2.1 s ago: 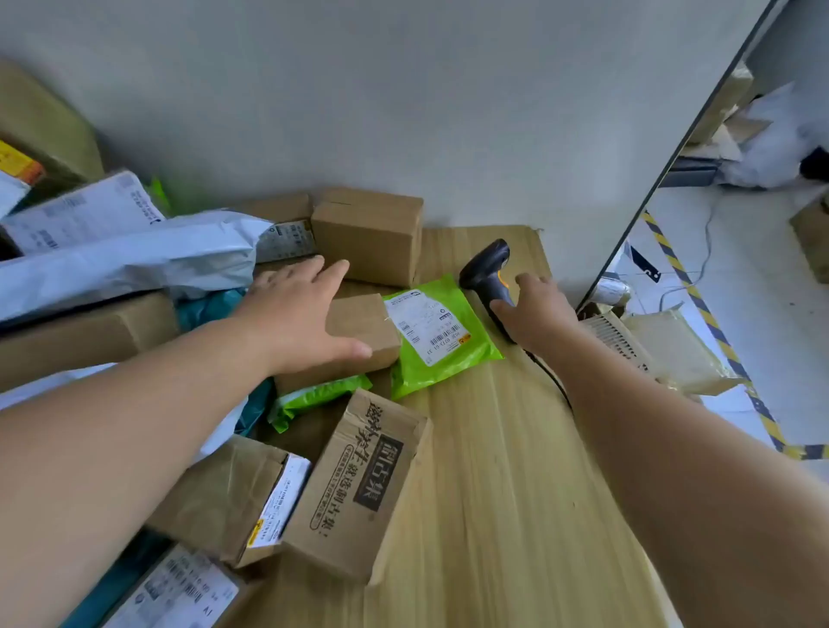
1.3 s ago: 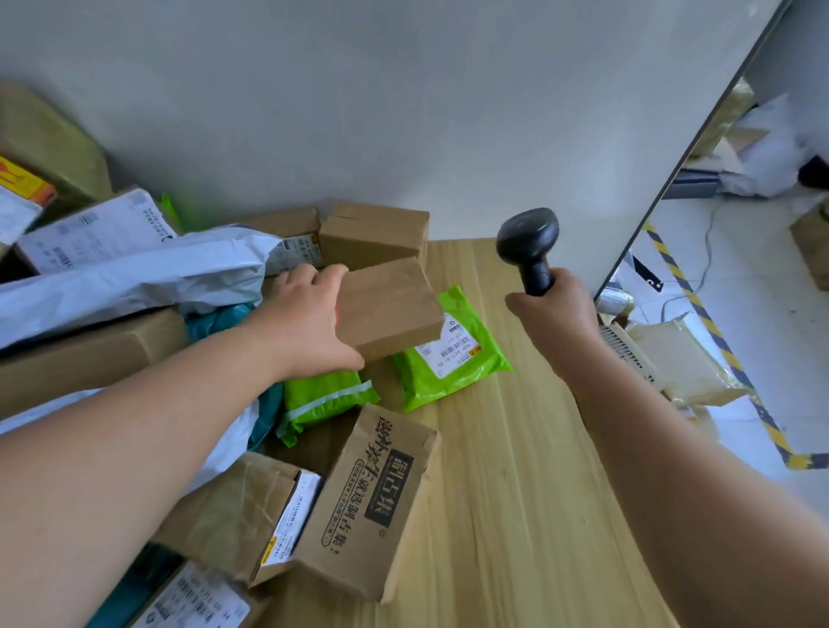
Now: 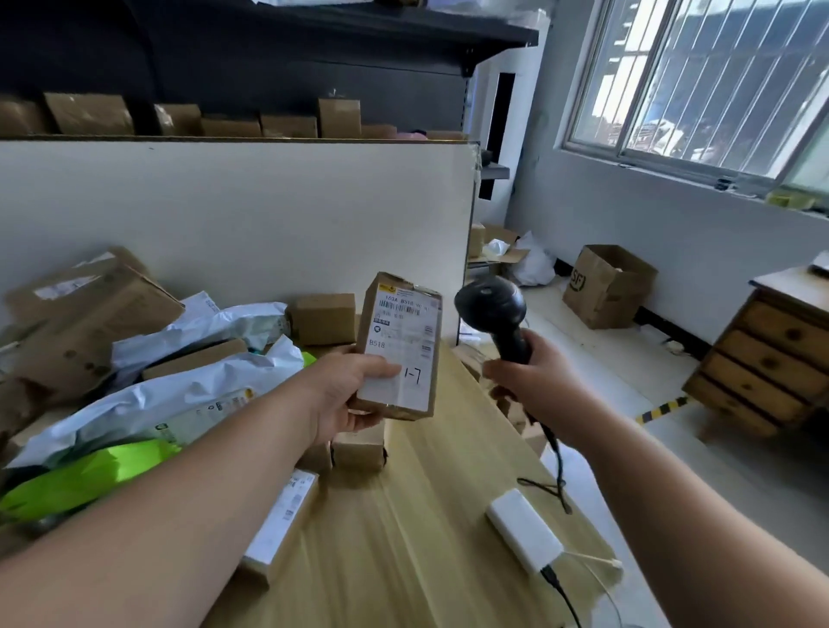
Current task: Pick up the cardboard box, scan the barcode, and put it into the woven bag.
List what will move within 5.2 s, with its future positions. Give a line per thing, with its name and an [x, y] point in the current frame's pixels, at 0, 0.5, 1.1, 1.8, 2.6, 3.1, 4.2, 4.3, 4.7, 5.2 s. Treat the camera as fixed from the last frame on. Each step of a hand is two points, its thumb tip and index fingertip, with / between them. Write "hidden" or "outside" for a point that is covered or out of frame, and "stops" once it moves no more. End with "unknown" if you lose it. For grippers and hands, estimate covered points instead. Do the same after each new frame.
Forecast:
black barcode scanner: [510, 339] [734, 471] [361, 555] outside outside outside outside outside outside outside
small cardboard box marked 1-7: [399, 346] [529, 403] [111, 572] outside outside outside outside outside hidden hidden
left hand: [399, 372]/[394, 357] [522, 425]/[518, 411] [144, 593]/[98, 569] outside outside outside outside outside outside outside
right hand: [482, 370]/[489, 353] [700, 499]/[685, 481] [328, 483]/[292, 563] outside outside outside outside outside outside outside

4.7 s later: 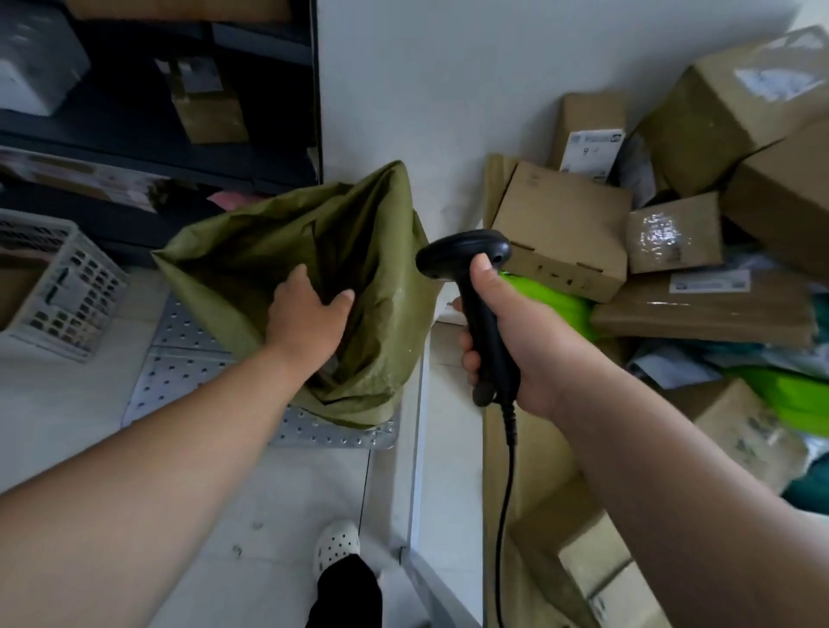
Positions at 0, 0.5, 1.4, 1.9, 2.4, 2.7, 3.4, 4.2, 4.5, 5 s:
black barcode scanner: [481, 311] [787, 549] outside outside [476, 303] [360, 208] [357, 197] [402, 283] [438, 324] outside
small cardboard box with white label: [583, 550] [583, 550] [602, 534] [495, 373] [286, 228] [267, 216] [276, 222] [324, 302] hidden hidden
left hand: [348, 287]/[300, 259] [611, 497]/[565, 434] [622, 624]/[573, 505] [507, 495]/[454, 394] [269, 307]/[249, 225] [240, 282]/[234, 219] [254, 270]/[243, 221] [316, 295]/[280, 278] [340, 296]/[312, 252] [579, 537]/[549, 421]
right hand: [467, 255]/[445, 308] [799, 485]/[711, 526] outside outside [600, 51]/[377, 283] outside/[308, 225] [354, 58]/[316, 210] [407, 225]/[376, 289] [445, 259]/[407, 319] outside

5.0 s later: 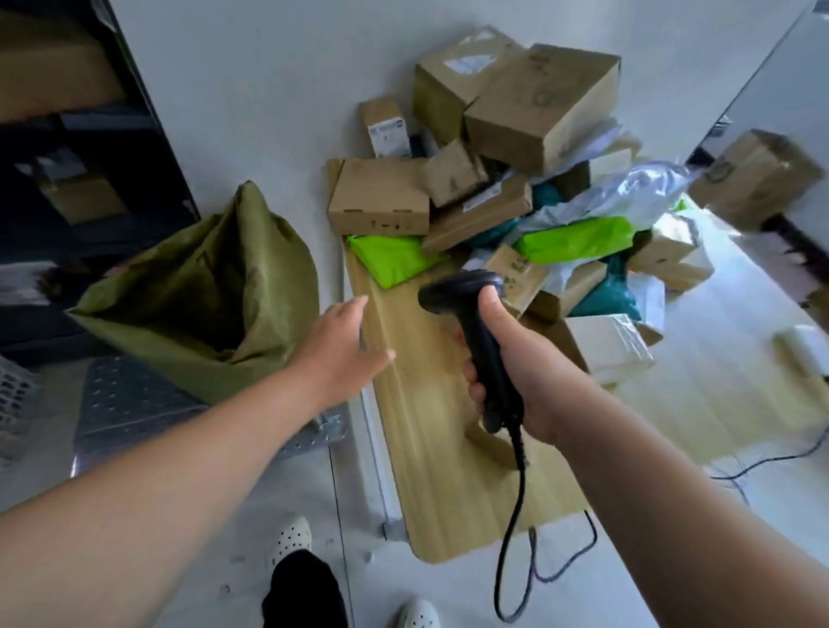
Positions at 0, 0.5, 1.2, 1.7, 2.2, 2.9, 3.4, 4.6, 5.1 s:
black barcode scanner: [483, 343] [642, 455] [643, 380] [537, 254] [373, 163] [193, 147] [217, 180] [601, 317] [648, 336]
slim cardboard box with white label: [492, 442] [527, 408] [507, 351] [440, 241] [292, 194] [186, 230] [193, 262] hidden hidden
printed cardboard box with white label: [517, 278] [517, 278] [517, 278] [517, 278] [517, 278] [517, 278] [517, 278] [501, 288] [491, 304]
left hand: [393, 346]/[364, 292] [557, 459]/[508, 380] [498, 364]/[514, 373] [413, 250]/[457, 264] [262, 220]/[266, 205] [162, 248]/[151, 231] [172, 273]/[164, 271] [528, 298]/[479, 238] [515, 293]/[476, 276]
right hand: [478, 285]/[449, 346] [647, 402]/[596, 444] [626, 354]/[600, 374] [477, 253]/[498, 244] [327, 175]/[344, 169] [147, 122]/[178, 160] [176, 159]/[201, 188] [566, 295]/[574, 320] [614, 315]/[618, 338]

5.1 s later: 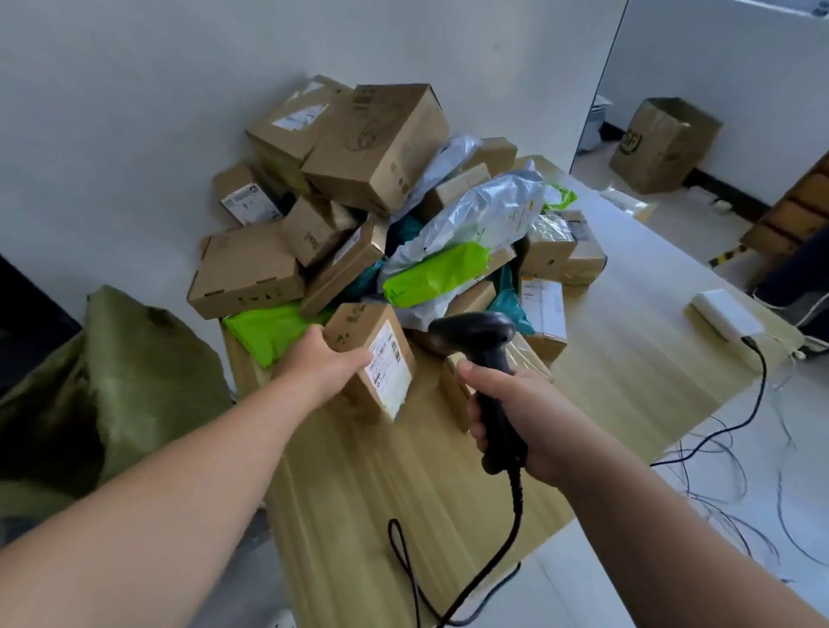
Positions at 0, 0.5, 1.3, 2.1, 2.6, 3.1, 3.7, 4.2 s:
black barcode scanner: [492, 382] [340, 321] outside outside [80, 337] [294, 359] [669, 439] [666, 441]
printed cardboard box with white label: [372, 360] [226, 328] outside outside hidden hidden hidden hidden
taped cardboard box with white label: [521, 363] [521, 363] [521, 363] [521, 363] [521, 363] [521, 363] [506, 381] [479, 414]
left hand: [371, 353]/[337, 340] [162, 286]/[163, 296] outside outside [49, 343]/[3, 330] [254, 336]/[231, 278] [526, 411]/[479, 328] [486, 435]/[426, 407]
right hand: [451, 368]/[466, 389] [274, 314]/[305, 337] outside outside [24, 297]/[91, 354] [257, 305]/[284, 365] [676, 393]/[605, 431] [678, 400]/[598, 435]

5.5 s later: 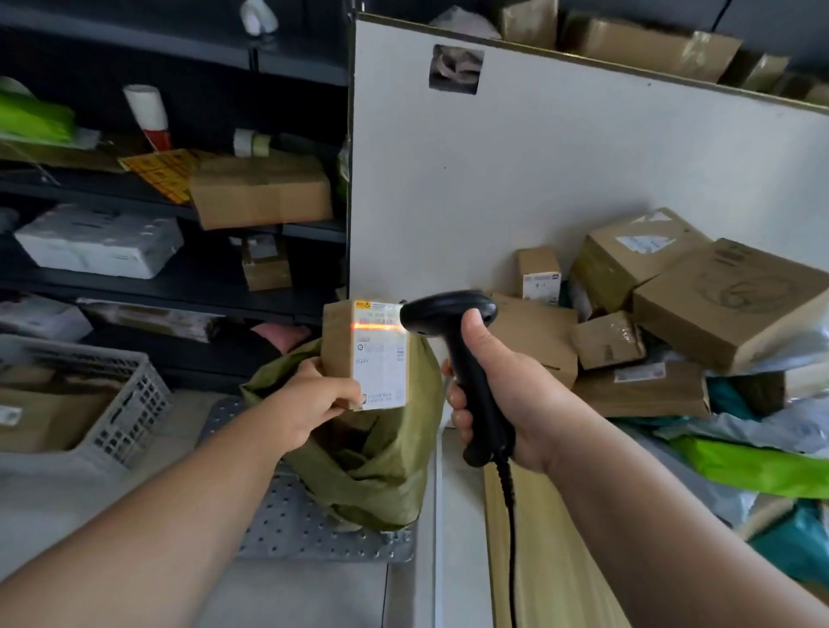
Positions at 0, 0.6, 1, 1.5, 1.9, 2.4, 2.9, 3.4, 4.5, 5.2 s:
black barcode scanner: [470, 369] [434, 338] [503, 400] outside outside outside outside outside outside outside
taped cardboard box with white label: [365, 355] [346, 349] [352, 397] [476, 500] hidden hidden hidden hidden hidden hidden
narrow cardboard box with long white label: outside outside outside outside outside outside outside outside [623, 605] [387, 510]
left hand: [361, 405]/[343, 364] [342, 395]/[328, 367] [373, 385]/[309, 363] [729, 537]/[666, 444] outside outside outside outside outside outside/[349, 560]
right hand: [468, 313]/[439, 376] [427, 288]/[406, 349] [495, 353]/[471, 406] outside outside outside outside outside unknown

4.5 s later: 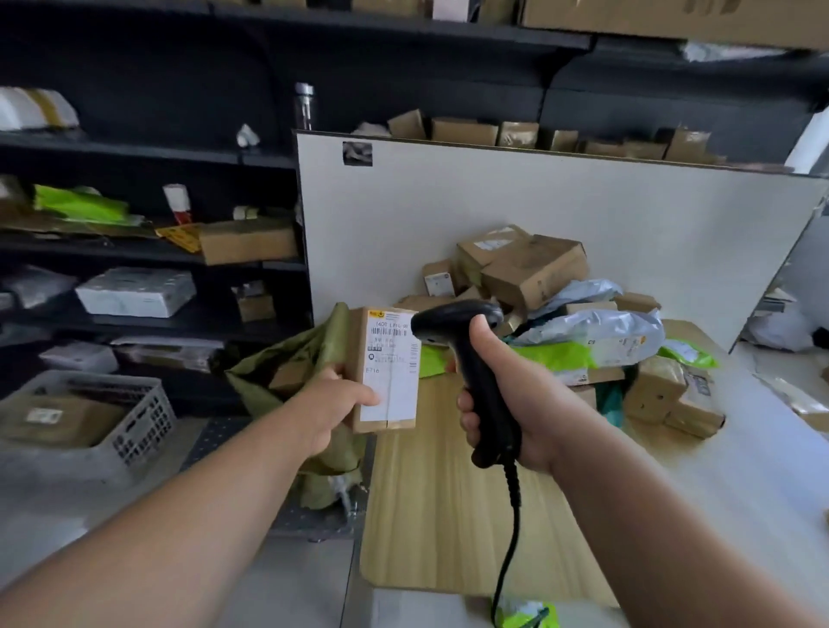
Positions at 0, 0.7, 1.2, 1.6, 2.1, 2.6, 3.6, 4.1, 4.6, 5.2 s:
black barcode scanner: [479, 375] [286, 333] [289, 301] [316, 292] [317, 294] [331, 310] [403, 312] [409, 307] [409, 305] [422, 280]
narrow cardboard box with long white label: [385, 369] [278, 349] [272, 344] [282, 338] [279, 338] [310, 365] hidden hidden hidden hidden
flat square cardboard box: [429, 319] [429, 319] [429, 319] [429, 319] [429, 319] [429, 319] [425, 318] [410, 300] [391, 298] [376, 258]
left hand: [377, 398]/[363, 367] [253, 371]/[247, 345] [253, 359]/[248, 341] [271, 350]/[260, 334] [273, 336]/[266, 333] [306, 350]/[297, 356] [404, 321]/[399, 336] [397, 300]/[389, 310] [379, 294]/[369, 306] [347, 279]/[347, 254]
right hand: [475, 318]/[446, 376] [280, 279]/[271, 341] [278, 255]/[277, 311] [308, 251]/[303, 301] [308, 265]/[310, 305] [327, 285]/[327, 324] [406, 287]/[401, 321] [412, 281]/[404, 314] [411, 276]/[403, 312] [407, 267]/[413, 281]

